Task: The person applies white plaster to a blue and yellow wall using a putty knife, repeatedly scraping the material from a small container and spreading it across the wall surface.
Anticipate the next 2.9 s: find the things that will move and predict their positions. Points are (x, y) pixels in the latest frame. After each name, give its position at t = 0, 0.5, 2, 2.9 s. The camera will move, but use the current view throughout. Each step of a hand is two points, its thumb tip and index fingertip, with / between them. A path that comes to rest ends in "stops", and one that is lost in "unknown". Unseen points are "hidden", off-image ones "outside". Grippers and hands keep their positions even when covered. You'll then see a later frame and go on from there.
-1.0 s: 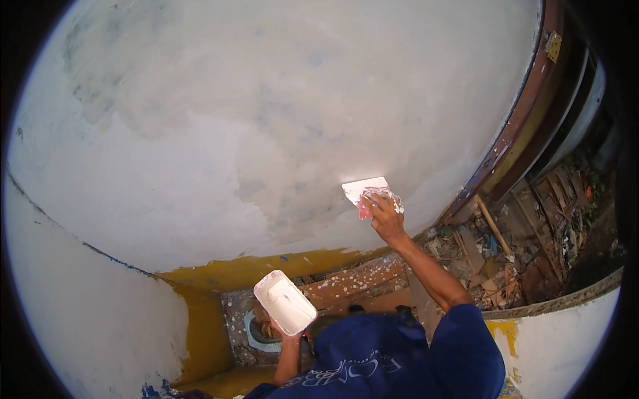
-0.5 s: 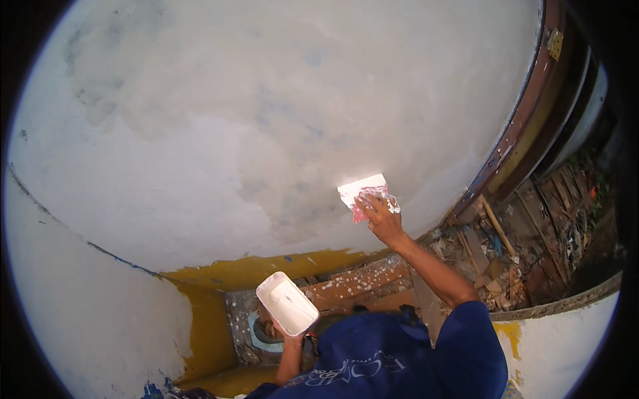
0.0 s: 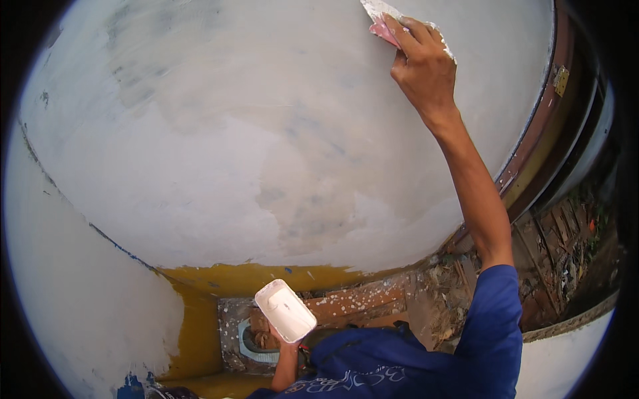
plaster-covered putty knife with pink grip: (391, 20) outside (239, 112) hidden
small white rectangular plaster container: (286, 310) (285, 315) hidden (285, 327)
right hand: (406, 45)/(388, 19) (440, 7)/outside (267, 119)/(244, 113) outside

